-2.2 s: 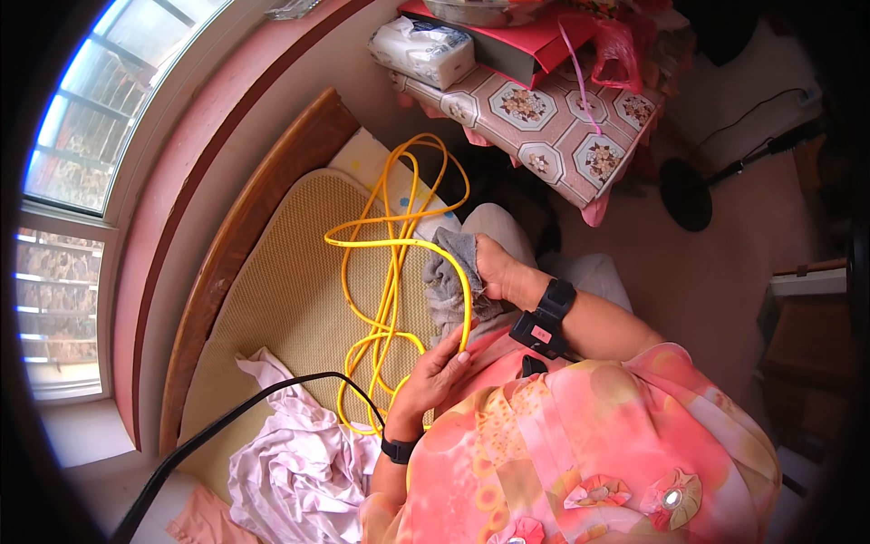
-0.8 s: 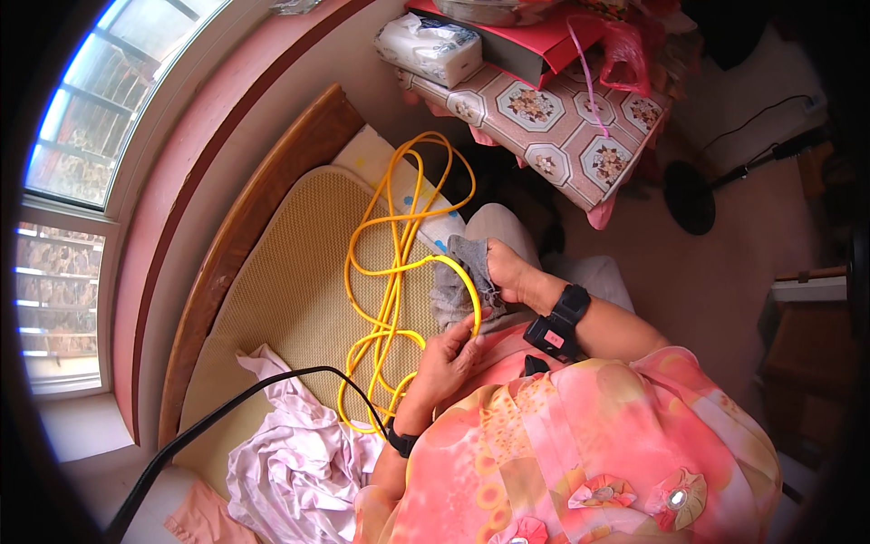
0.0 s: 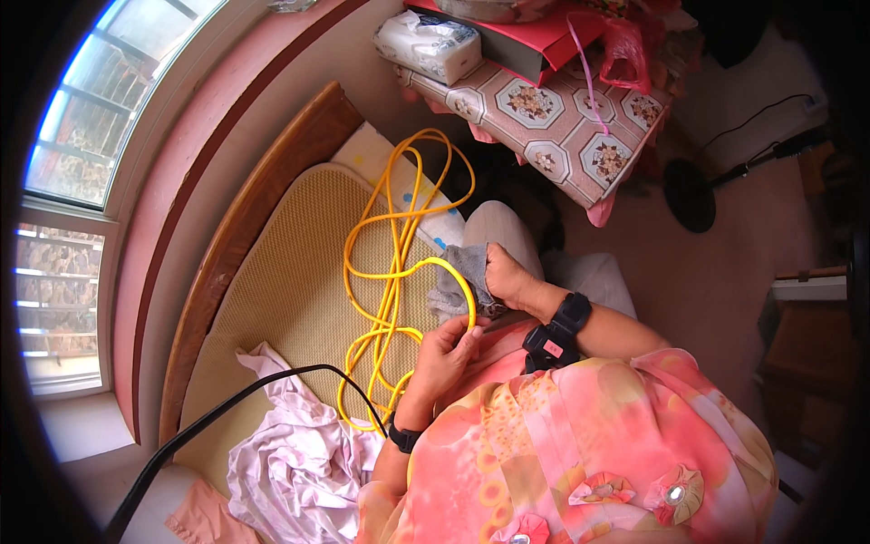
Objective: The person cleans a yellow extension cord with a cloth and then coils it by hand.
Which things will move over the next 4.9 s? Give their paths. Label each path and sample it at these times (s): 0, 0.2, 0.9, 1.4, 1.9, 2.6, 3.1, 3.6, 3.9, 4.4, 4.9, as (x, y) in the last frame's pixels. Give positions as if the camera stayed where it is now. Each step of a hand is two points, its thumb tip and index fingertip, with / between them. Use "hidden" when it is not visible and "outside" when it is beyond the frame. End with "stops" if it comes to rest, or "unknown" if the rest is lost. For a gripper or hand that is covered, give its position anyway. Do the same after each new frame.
yellow extension cord: (397, 273) (396, 273) (397, 253) (390, 253) (389, 271) (390, 273) (394, 267) (395, 267) (392, 260) (396, 249) (398, 253)
grey cloth: (459, 280) (465, 279) (451, 293) (442, 309) (453, 338) (446, 302) (446, 323) (450, 307) (453, 224) (457, 255) (438, 275)
left hand: (480, 331)/(485, 322) (461, 318)/(474, 308) (404, 250)/(429, 245) (368, 229)/(381, 232) (336, 243)/(362, 238) (411, 265)/(425, 261) (357, 234)/(372, 237) (326, 259)/(356, 261) (411, 314)/(435, 319) (402, 309)/(425, 310) (437, 303)/(446, 311)
right hand: (458, 263)/(448, 264) (460, 259)/(445, 265) (443, 273)/(430, 280) (427, 294)/(421, 306) (442, 329)/(435, 340) (431, 282)/(420, 288) (432, 315)/(421, 323) (451, 279)/(438, 299) (475, 182)/(454, 191) (470, 221)/(442, 226) (433, 267)/(420, 270)

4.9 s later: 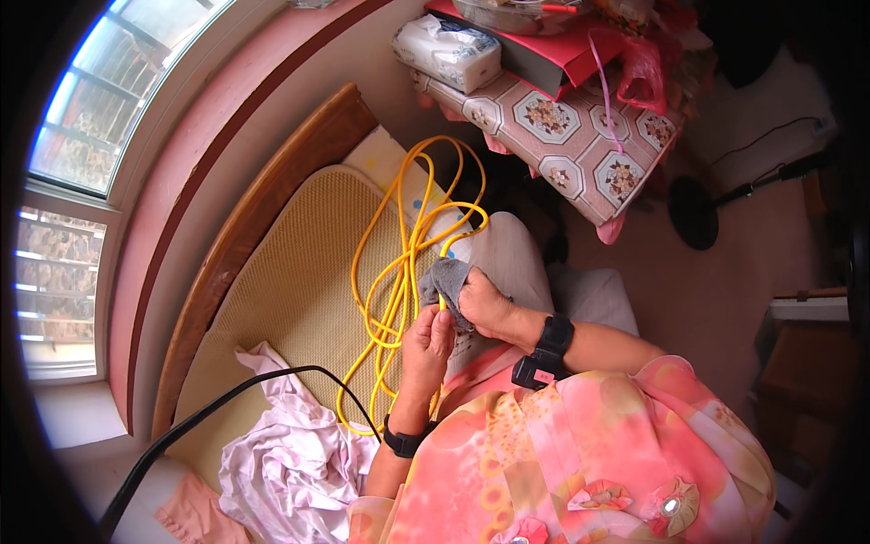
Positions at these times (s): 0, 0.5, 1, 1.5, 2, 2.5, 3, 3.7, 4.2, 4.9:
yellow extension cord: (408, 261) (408, 268) (402, 275) (397, 280) (405, 270) (407, 269) (403, 262) (396, 272) (402, 264) (393, 281)
grey cloth: (446, 286) (447, 244) (439, 295) (459, 268) (446, 298) (446, 252) (438, 293) (427, 280) (424, 296) (430, 313)
left hand: (445, 314)/(453, 322) (445, 354)/(449, 366) (443, 345)/(445, 350) (391, 323)/(407, 311) (418, 305)/(423, 288) (446, 330)/(459, 349) (441, 317)/(452, 334) (399, 279)/(404, 262) (368, 236)/(380, 233) (298, 257)/(311, 243)
right hand: (442, 277)/(429, 280) (448, 213)/(438, 224) (430, 291)/(417, 294) (453, 239)/(437, 248) (439, 300)/(429, 293) (446, 225)/(435, 237) (427, 280)/(419, 286) (412, 272)/(396, 276) (422, 291)/(407, 294) (443, 333)/(433, 331)

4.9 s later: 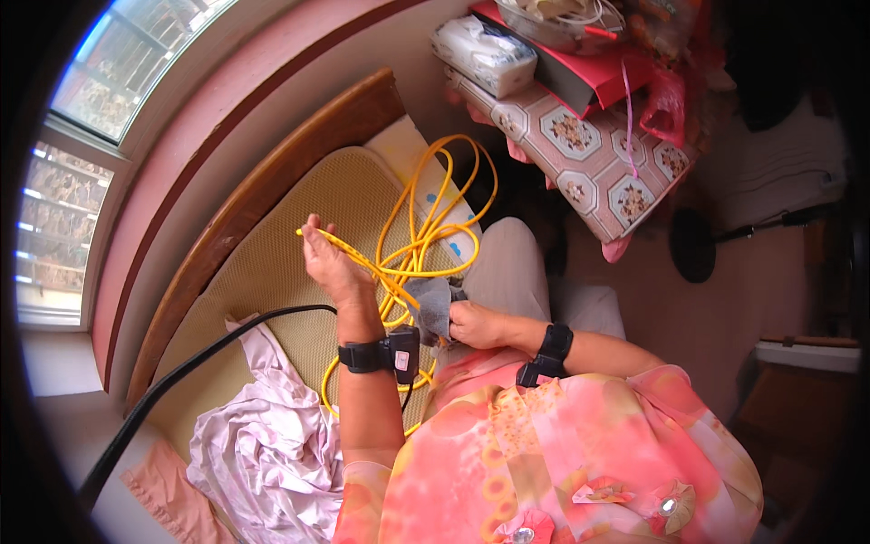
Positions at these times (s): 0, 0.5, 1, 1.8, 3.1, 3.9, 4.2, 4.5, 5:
yellow extension cord: (401, 269) (382, 317) (412, 251) (407, 264) (405, 265) (401, 273) (412, 275) (409, 275) (404, 285)
grey cloth: (432, 306) (464, 307) (448, 307) (431, 292) (450, 296) (457, 258) (464, 273) (453, 278) (451, 263)
left hand: (311, 231)/(325, 220) (304, 197)/(279, 217) unknown
right hand: (443, 327)/(432, 325) (459, 295)/(443, 294) (453, 300)/(442, 312) (440, 294)/(427, 297) (467, 275)/(448, 289) (483, 226)/(456, 228) (483, 255)/(457, 247) (449, 283)/(437, 270) (450, 246)/(440, 252)

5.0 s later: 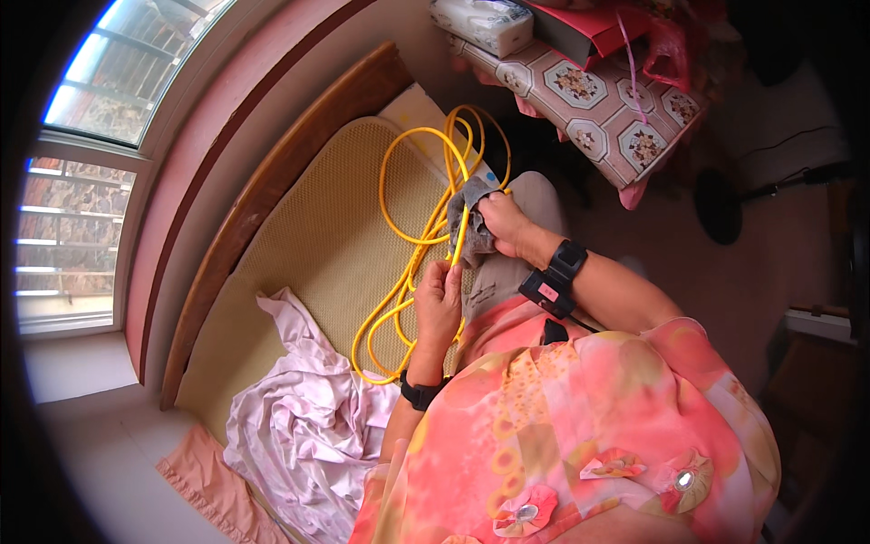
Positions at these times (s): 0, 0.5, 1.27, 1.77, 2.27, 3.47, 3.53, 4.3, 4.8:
yellow extension cord: (426, 242) (428, 236) (427, 245) (431, 243) (433, 247) (460, 213) (463, 220) (425, 275) (414, 203)
grey cloth: (470, 218) (474, 204) (609, 112) (615, 55) (622, 75) stops
left hand: (457, 267)/(455, 275) (406, 297)/(418, 303) (436, 299)/(432, 268) (420, 299)/(418, 269) (414, 388)/(417, 382) (440, 206)/(420, 187) (435, 209)/(418, 189) (392, 298)/(385, 312) (432, 340)/(450, 314)
right hand: (467, 200)/(457, 206) (473, 172)/(474, 179) (680, 60)/(640, 30) (659, 91)/(643, 63) (693, 521)/(669, 535) (487, 208)/(470, 182) (483, 212)/(465, 181) (474, 212)/(475, 192) (357, 60)/(345, 37)

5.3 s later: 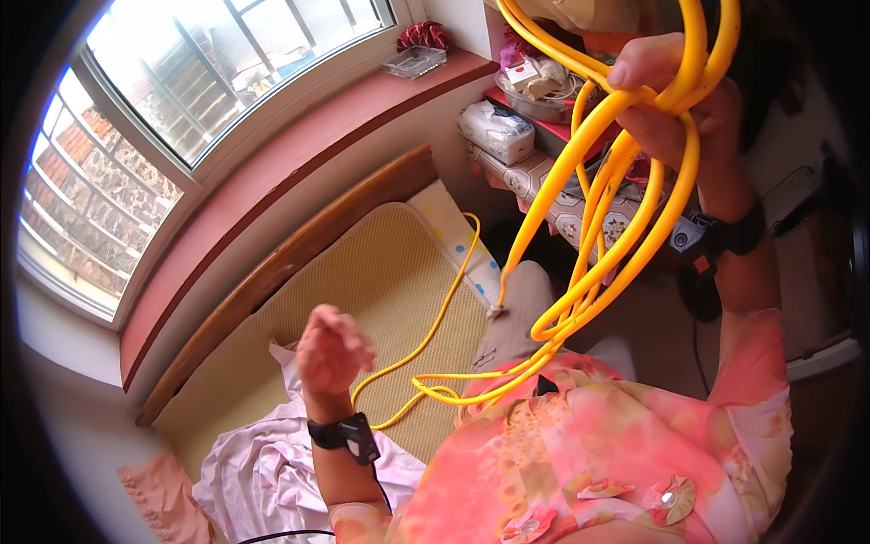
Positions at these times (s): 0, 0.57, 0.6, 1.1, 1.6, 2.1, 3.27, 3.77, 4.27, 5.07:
yellow extension cord: (598, 224) (540, 261) (539, 262) (466, 282) (464, 322) (462, 347) (462, 306) (453, 364) (441, 358) (454, 315)
left hand: (310, 339)/(336, 325) (499, 349)/(508, 252) (494, 345)/(502, 247) (454, 266)/(412, 226) (415, 266)/(412, 240) (448, 296)/(463, 265) (450, 331)/(465, 313) (453, 412)/(462, 403) (395, 376)/(390, 362) (283, 303)/(275, 301)
right hand: (628, 111)/(625, 79) (535, 204)/(536, 176) (531, 212)/(533, 183) (447, 320)/(429, 291) (457, 395)/(432, 374) (490, 277)/(478, 244) (660, 34)/(648, 47) (467, 323)/(447, 321) (465, 319)/(468, 310) outside

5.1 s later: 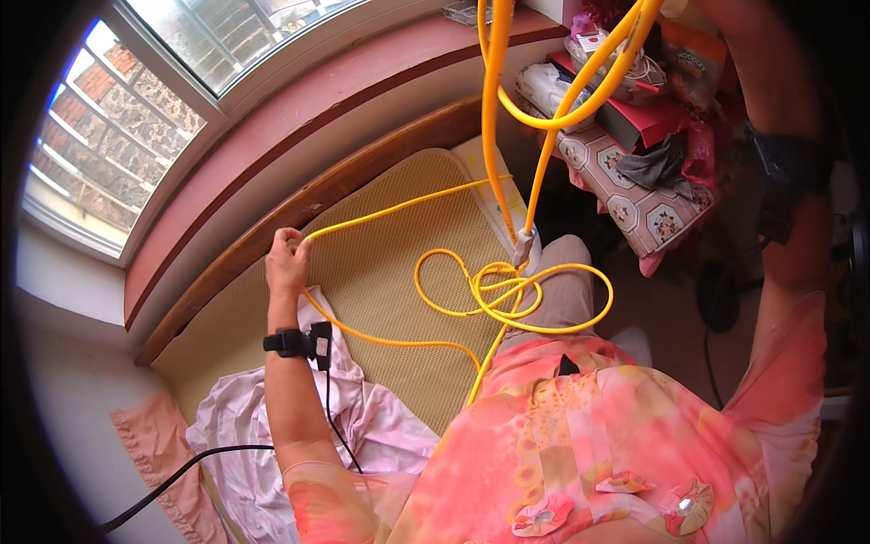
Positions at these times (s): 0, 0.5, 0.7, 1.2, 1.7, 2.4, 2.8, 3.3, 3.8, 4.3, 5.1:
yellow extension cord: (506, 279) (496, 278) (496, 279) (480, 285) (475, 282) (441, 281) (453, 278) (464, 257) (451, 270) (461, 271) (455, 254)
grey cloth: (654, 165) (654, 165) (654, 165) (654, 165) (654, 165) (654, 165) (654, 165) (654, 165) (638, 171) (633, 224) (603, 253)
left hand: (309, 240)/(300, 237) (467, 349)/(475, 339) (483, 357)/(490, 351) (440, 356)/(453, 341) (302, 346)/(306, 343) (398, 376)/(401, 368) (420, 369)/(412, 365) (496, 318)/(501, 307) (503, 280)/(502, 277) (512, 291)/(520, 282) (494, 253)/(500, 248)

